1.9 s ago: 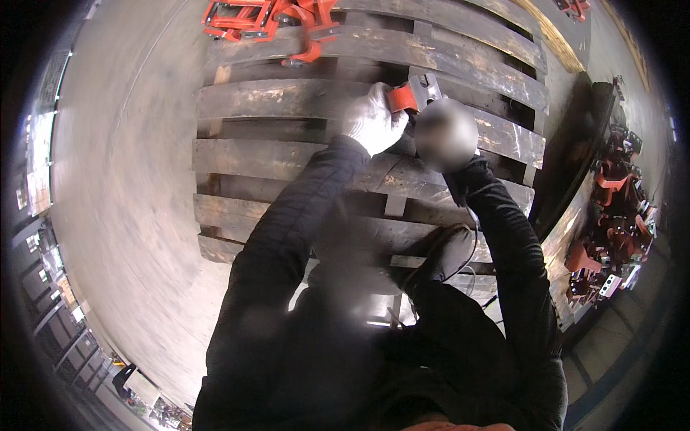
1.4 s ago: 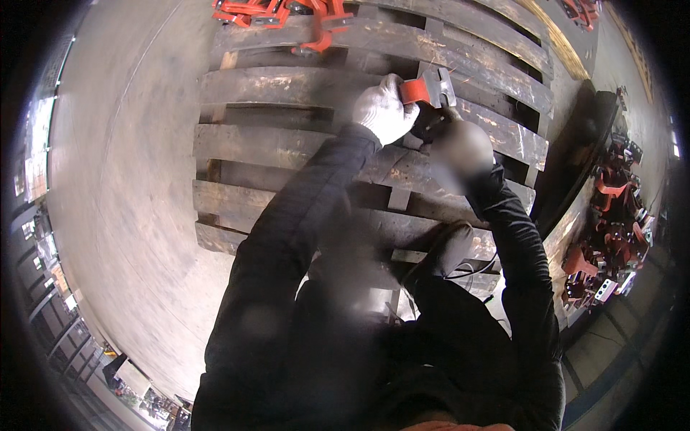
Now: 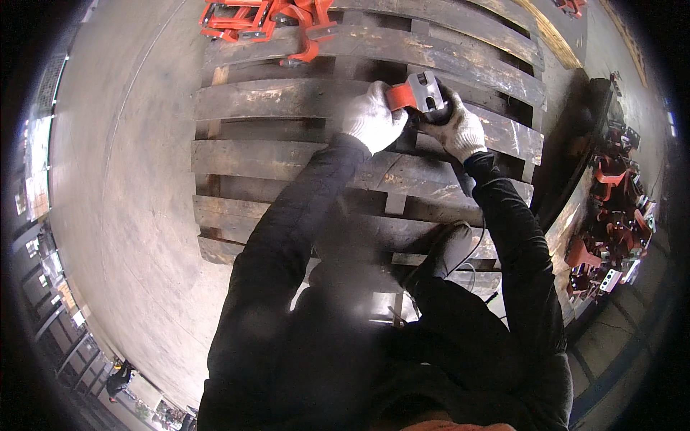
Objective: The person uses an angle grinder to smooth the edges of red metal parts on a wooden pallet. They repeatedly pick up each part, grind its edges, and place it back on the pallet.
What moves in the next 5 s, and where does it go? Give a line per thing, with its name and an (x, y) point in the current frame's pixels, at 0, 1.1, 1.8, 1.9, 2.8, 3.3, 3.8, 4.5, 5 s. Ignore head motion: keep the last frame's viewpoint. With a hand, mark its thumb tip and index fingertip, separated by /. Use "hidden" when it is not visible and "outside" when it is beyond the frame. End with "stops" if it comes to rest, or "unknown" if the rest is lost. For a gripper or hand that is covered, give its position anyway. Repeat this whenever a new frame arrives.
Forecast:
black angle grinder: (444, 135) (442, 125) (476, 179) (483, 194) (478, 194) (479, 178) (472, 155) (488, 176) (487, 181)
red metal bracket: (405, 97) (404, 95) (369, 89) (405, 72) hidden hidden hidden hidden hidden
red metal bracket: (310, 43) (310, 43) (310, 43) (310, 43) (310, 43) (310, 43) (323, 18) (334, 145) (339, 124)
left hand: (402, 110)/(382, 87) (402, 111)/(374, 84) (370, 80)/(346, 61) (403, 67)/(389, 45) (290, 62)/(285, 56) (297, 71)/(281, 56) (332, 31)/(323, 26) (332, 100)/(325, 95) (359, 81)/(326, 62)
right hand: (423, 127)/(439, 88) (421, 130)/(440, 91) (470, 204)/(494, 165) (468, 210)/(488, 170) (470, 199)/(494, 166) (466, 183)/(490, 150) (458, 163)/(482, 133) (471, 183)/(498, 150) (469, 187)/(497, 155)

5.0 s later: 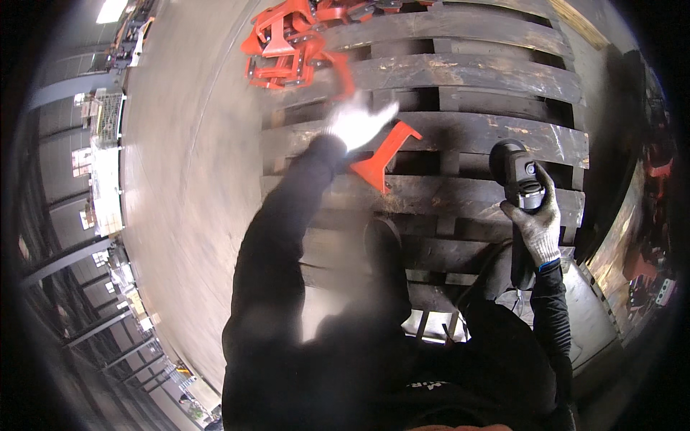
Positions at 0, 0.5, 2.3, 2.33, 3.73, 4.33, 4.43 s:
black angle grinder: (525, 196) (523, 187) (513, 158) (512, 156) (514, 130) (535, 189) (532, 178)
red metal bracket: (384, 156) (420, 130) (448, 120) (448, 120) (451, 120) (446, 119) (430, 115)
left hand: (393, 115)/(364, 99) (416, 146)/(403, 134) (437, 138)/(428, 123) (438, 138)/(429, 122) (437, 138)/(433, 123) (434, 137)/(419, 118) (429, 138)/(406, 116)
right hand: (507, 205)/(534, 167) (505, 191)/(532, 155) (490, 174)/(505, 124) (492, 171)/(505, 121) (492, 130)/(497, 105) (522, 178)/(538, 146) (519, 176)/(540, 137)

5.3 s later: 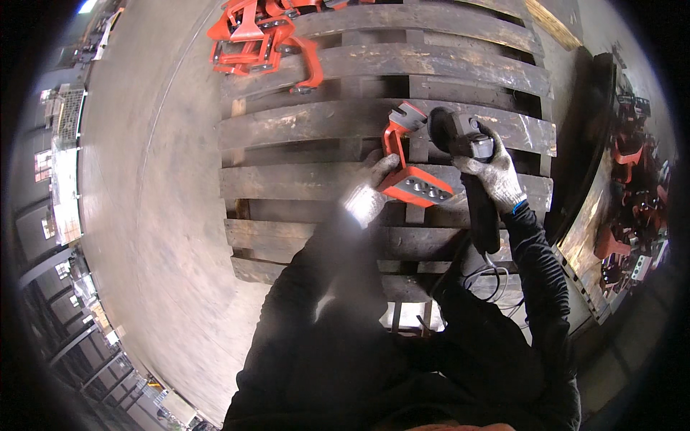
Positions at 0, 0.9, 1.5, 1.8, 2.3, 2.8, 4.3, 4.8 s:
black angle grinder: (474, 162) (447, 133) (449, 133) (450, 133) (466, 150) (472, 157) (464, 173) (475, 184)
red metal bracket: (402, 162) (425, 163) (422, 161) (418, 157) (411, 165) (402, 165) (379, 142) (381, 131)
left hand: (392, 160)/(397, 161) (408, 154)/(422, 154) (399, 151)/(419, 149) (394, 151)/(415, 148) (393, 164)/(404, 156) (397, 171)/(403, 157) (368, 130)/(370, 127) (360, 124)/(371, 122)
right hand: (457, 160)/(475, 127) (445, 172)/(461, 124) (448, 182)/(463, 133) (450, 180)/(464, 132) (453, 165)/(473, 120) (454, 161)/(475, 126) (453, 178)/(465, 137) (462, 181)/(476, 148)

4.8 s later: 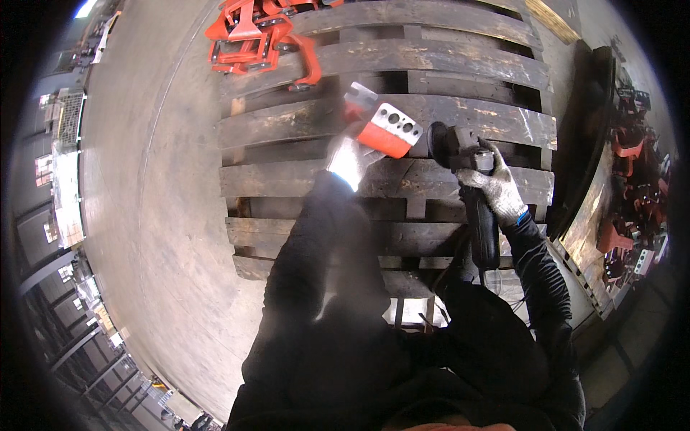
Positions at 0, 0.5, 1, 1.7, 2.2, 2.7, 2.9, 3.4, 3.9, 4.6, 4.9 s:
black angle grinder: (474, 178) (440, 138) (444, 151) (455, 157) (489, 135) (459, 121) (457, 127) (467, 148) (447, 148) (447, 126) (457, 148)
red metal bracket: (379, 127) (380, 130) (370, 122) (366, 125) (378, 108) (402, 104) (403, 104) (405, 101) (409, 97) stops
left hand: (358, 120)/(369, 118) (368, 129)/(383, 129) (353, 119)/(370, 118) (349, 120)/(362, 120) (379, 108)/(369, 99) (397, 116)/(387, 103) (398, 113)/(388, 101) (398, 110)/(385, 101) (407, 112)/(379, 90) (405, 111)/(386, 99) (407, 112)/(387, 98)
right hand: (461, 175)/(475, 142) (427, 155)/(444, 100) (429, 171)/(449, 120) (440, 179)/(457, 123) (470, 142)/(492, 105) (434, 110)/(441, 76) (422, 102)/(428, 71) (448, 146)/(458, 121) (440, 166)/(452, 125) (432, 136)/(447, 95) (427, 126)/(435, 90)

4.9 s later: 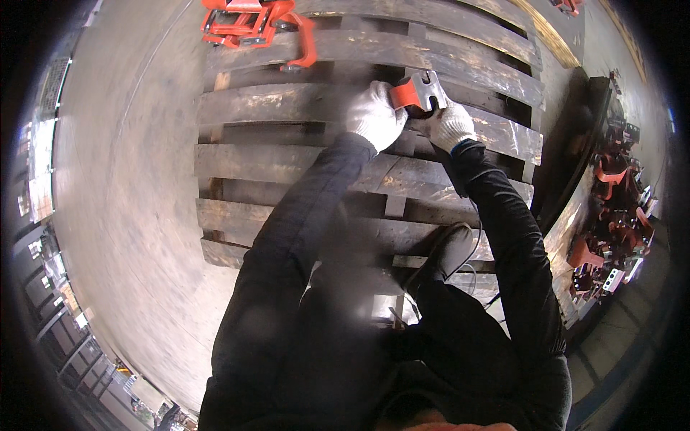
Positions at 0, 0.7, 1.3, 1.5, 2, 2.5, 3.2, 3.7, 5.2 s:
black angle grinder: (444, 151) (444, 135) (442, 124) (438, 123) (437, 123) (442, 147) hidden hidden (482, 165)
red metal bracket: (409, 96) (407, 95) (408, 97) (408, 98) (405, 98) (385, 101) hidden hidden hidden
left hand: (400, 109)/(382, 92) (400, 106)/(382, 91) (400, 110)/(385, 93) (399, 109)/(384, 94) (399, 111)/(382, 95) (384, 107)/(362, 93) (644, 158)/(648, 145) (291, 52)/(287, 58) (308, 43)/(313, 42)
right hand: (418, 126)/(431, 91) (429, 151)/(448, 111) (425, 131)/(445, 93) (421, 128)/(440, 89) (420, 121)/(437, 85) (437, 173)/(446, 144) (429, 193)/(430, 175) (468, 192)/(487, 162) (472, 168)/(492, 146)

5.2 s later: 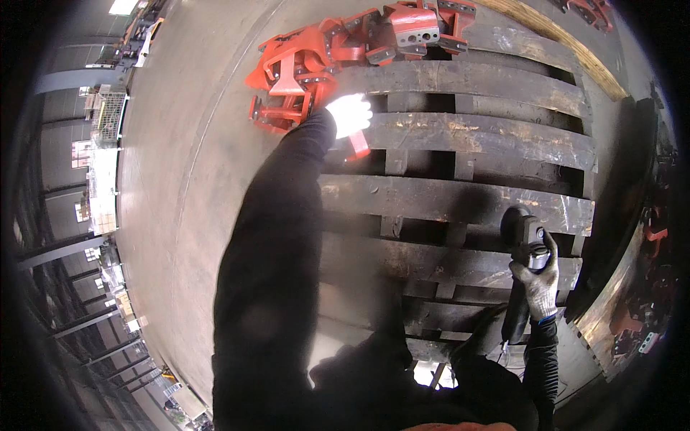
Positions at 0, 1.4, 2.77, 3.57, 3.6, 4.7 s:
black angle grinder: (526, 259) (517, 225) (509, 251) (531, 267) (526, 259) (526, 232)
red metal bracket: (354, 131) (444, 207) stops
left hand: (359, 123)/(365, 120) (445, 208)/(439, 189) (451, 208)/(442, 184) (459, 211)/(443, 186) stops
right hand: (514, 266)/(539, 234) (503, 205)/(507, 197) (483, 270)/(511, 207) (505, 273)/(533, 219) (501, 268)/(528, 211) (497, 233)/(511, 176)

